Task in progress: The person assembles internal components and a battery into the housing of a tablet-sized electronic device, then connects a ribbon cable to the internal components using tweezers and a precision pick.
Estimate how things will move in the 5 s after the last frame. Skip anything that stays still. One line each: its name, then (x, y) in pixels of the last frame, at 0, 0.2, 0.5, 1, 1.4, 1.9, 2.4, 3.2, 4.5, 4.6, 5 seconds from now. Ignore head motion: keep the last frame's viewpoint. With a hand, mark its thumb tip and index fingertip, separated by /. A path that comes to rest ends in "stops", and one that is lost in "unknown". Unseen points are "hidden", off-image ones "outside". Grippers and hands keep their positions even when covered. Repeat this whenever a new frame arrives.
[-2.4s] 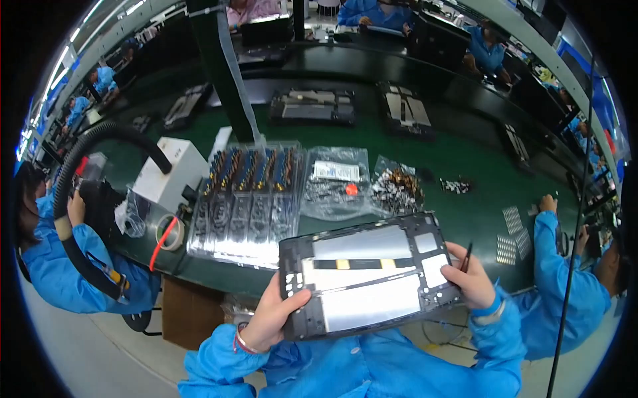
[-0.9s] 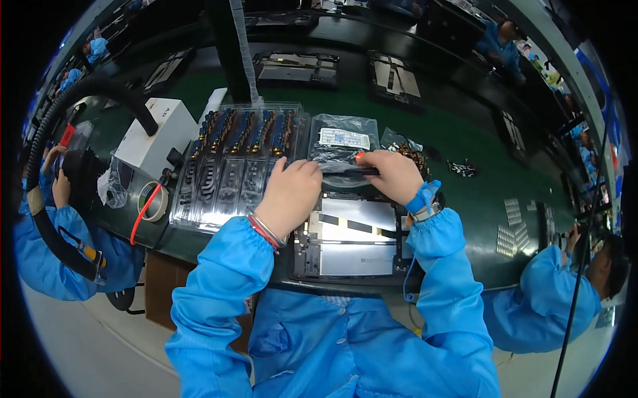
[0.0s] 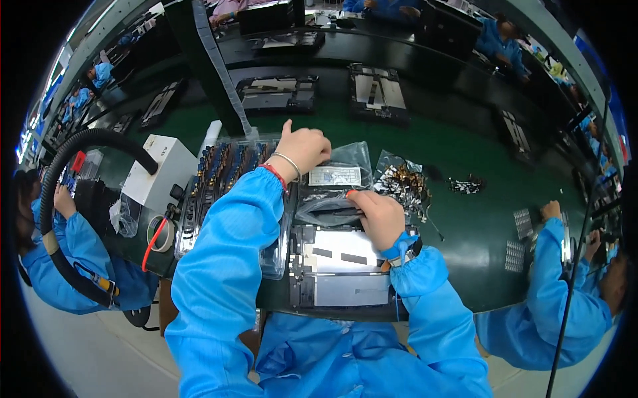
black tweezers: (349, 211) (350, 214) (353, 214) (351, 214) (353, 213) (357, 214) (365, 215) (366, 213) (367, 207) (363, 209) (356, 214)
left hand: (323, 156)/(319, 155) (326, 143)/(325, 143) (327, 139)/(325, 138) (326, 143)/(325, 144) (323, 139)/(323, 139) (320, 137)/(315, 138) (326, 134)/(323, 135) (333, 137)/(330, 138) (295, 218)/(303, 198) (289, 224)/(297, 202) (322, 320)/(332, 312)
right hand: (360, 209)/(351, 197) (361, 212)/(353, 198) (361, 212)/(353, 196) (362, 211)/(354, 197) (360, 211)/(353, 198) (363, 211)/(356, 198) (368, 209)/(361, 195) (368, 206)/(364, 192) (340, 206)/(337, 194) (341, 209)/(339, 195) (340, 218)/(336, 204)

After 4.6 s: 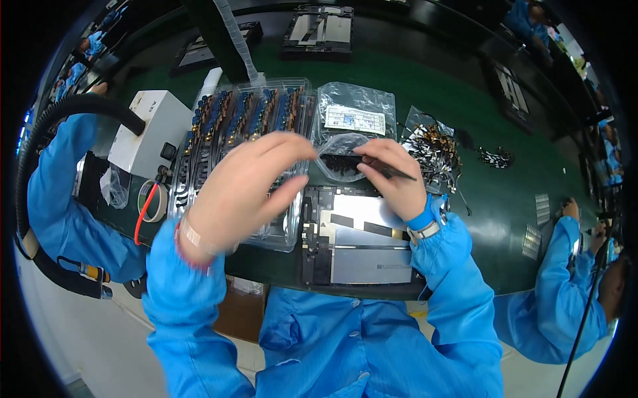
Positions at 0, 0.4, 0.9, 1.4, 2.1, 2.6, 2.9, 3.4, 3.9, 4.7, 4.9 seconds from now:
black tweezers: (387, 168) (378, 173) (372, 176) (402, 182) (160, 275) (241, 322) (459, 217) (420, 198) (421, 202) (483, 249) (446, 279)
left hand: (302, 184)/(313, 157) (337, 296)/(349, 288) (313, 282)/(322, 276) (305, 267)/(314, 261) (144, 279)/(151, 261) (169, 285)/(183, 269) (352, 243)/(358, 227) (372, 218)/(376, 191) (369, 218)/(382, 191) (332, 291)/(331, 266) (309, 301)/(293, 286)
right hand: (361, 166)/(359, 150) (359, 177)/(355, 160) (354, 181)/(349, 167) (383, 187)/(380, 174) (149, 283)/(149, 281) (225, 334)/(211, 323) (425, 224)/(424, 211) (399, 201)/(398, 191) (400, 203)/(399, 192) (469, 246)/(465, 241) (443, 271)/(448, 260)

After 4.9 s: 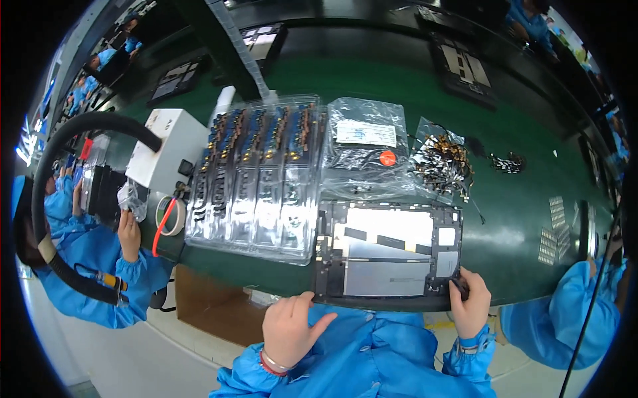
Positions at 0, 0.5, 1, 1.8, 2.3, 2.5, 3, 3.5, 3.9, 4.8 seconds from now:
black tweezers: (461, 287) (468, 299) (456, 313) (425, 312) (417, 289) (423, 286) (381, 316) (370, 332) (342, 338) (384, 331)
small circuit board with ribbon cable: hidden hidden (223, 126) (223, 168) (380, 306) (385, 310) (351, 301) (360, 289) (323, 304) (347, 305)
left hand: (326, 312)/(310, 297) (214, 165)/(213, 161) (227, 150)/(223, 144) (221, 177)/(219, 167) (358, 343)/(366, 333) (368, 343)/(375, 335) (344, 314)/(341, 304) (343, 308)/(348, 299) (295, 302)/(300, 295) (330, 309)/(329, 301)
right hand: (458, 279)/(463, 268) (464, 287)/(466, 279) (453, 295)/(453, 288) (417, 295)/(416, 290) (399, 294)/(368, 294) (396, 288)/(377, 286) (352, 309)/(346, 296) (358, 313)/(356, 300) (350, 322)/(337, 307) (355, 326)/(349, 315)

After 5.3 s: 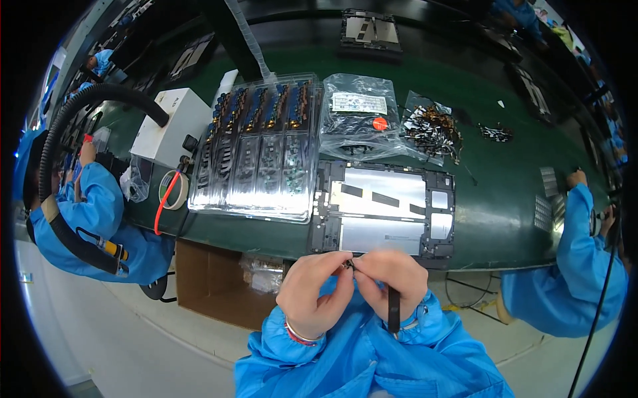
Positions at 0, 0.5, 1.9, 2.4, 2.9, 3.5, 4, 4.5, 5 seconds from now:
black tweezers: (394, 306) (405, 291) (393, 199) (447, 183) (456, 183) (467, 188) (464, 179) (451, 185) (471, 184)
small circuit board with ribbon cable: (349, 265) (357, 259) (390, 171) (416, 185) (431, 179) (435, 179) (433, 179) (431, 178) (438, 183)
left hand: (339, 267)/(344, 252) (276, 212)/(276, 206) (380, 185)/(384, 162) (383, 193)/(395, 155) (373, 196)/(389, 177) (373, 193)/(388, 179) (371, 189)/(387, 179) (378, 189)/(390, 181) (409, 203)/(411, 193)
right hand: (352, 275)/(355, 261) (364, 268)/(366, 256) (401, 190)/(395, 170) (439, 186)/(436, 162) (445, 188)/(452, 182) (446, 186)/(449, 174) (448, 183)/(451, 171) (444, 186)/(450, 172) (462, 183)/(468, 158)

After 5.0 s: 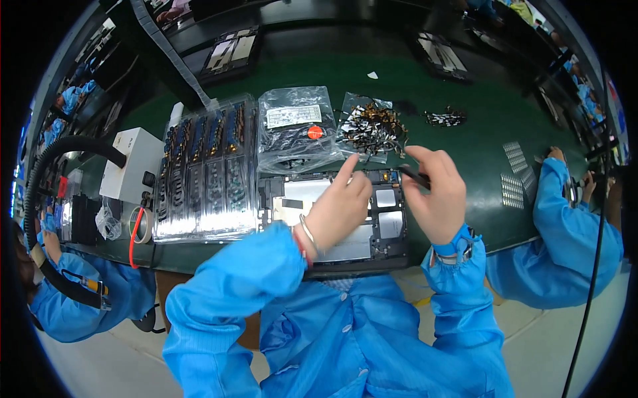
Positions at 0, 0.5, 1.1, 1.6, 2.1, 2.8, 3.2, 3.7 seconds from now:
tablet housing with screen: (332, 217) (332, 225) (337, 231) (440, 232) (433, 232) (335, 226) (359, 241) (302, 40)
black tweezers: (415, 177) (344, 200) (381, 204) (412, 198) (449, 191) (422, 222) hidden hidden
small circuit board with ribbon cable: (385, 176) (385, 176) (385, 176) (385, 176) (385, 176) (385, 176) (415, 199) hidden
left hand: (355, 206)/(357, 196) (330, 288)/(348, 274) (377, 284)/(382, 274) (420, 277)/(452, 259) (414, 280)/(424, 248) (308, 308)/(299, 279) (311, 304)/(289, 272) (288, 248)/(289, 234)
right hand: (405, 178)/(406, 151) (359, 196)/(336, 179) (391, 204)/(366, 178) (467, 163)/(470, 125) (423, 184)/(411, 134) (407, 227)/(409, 191) (446, 269)/(452, 240) (352, 41)/(358, 45)

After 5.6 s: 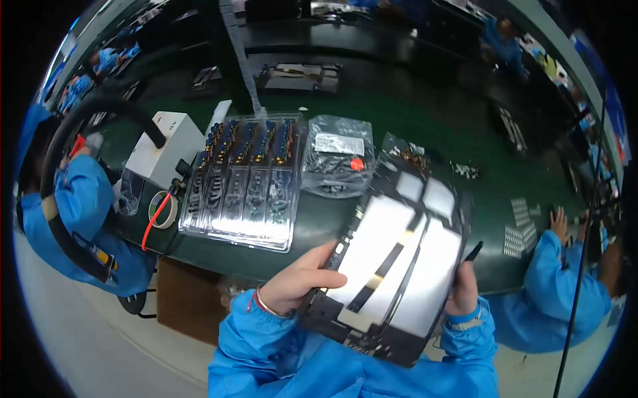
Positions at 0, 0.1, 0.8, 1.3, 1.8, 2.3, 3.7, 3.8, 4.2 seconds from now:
tablet housing with screen: (391, 261) (390, 280) (355, 253) stops
black tweezers: (473, 253) (464, 265) (404, 328) (351, 189) (353, 190) (443, 246) (346, 307) (396, 288) (399, 215)
left hand: (346, 274)/(355, 235) (329, 287)/(328, 241) (314, 300)/(329, 284) (345, 227)/(328, 200) (344, 230)/(331, 200) (338, 228)/(324, 200) (243, 295)/(253, 291) (253, 290)/(264, 288) (357, 230)/(360, 208)
right hand: (462, 257)/(440, 241) (431, 286)/(425, 275) (401, 304)/(368, 323) (340, 195)/(336, 184) (339, 196)/(336, 187) (418, 248)/(415, 238) (322, 311)/(308, 304) (369, 304)/(362, 294) (381, 218)/(377, 209)

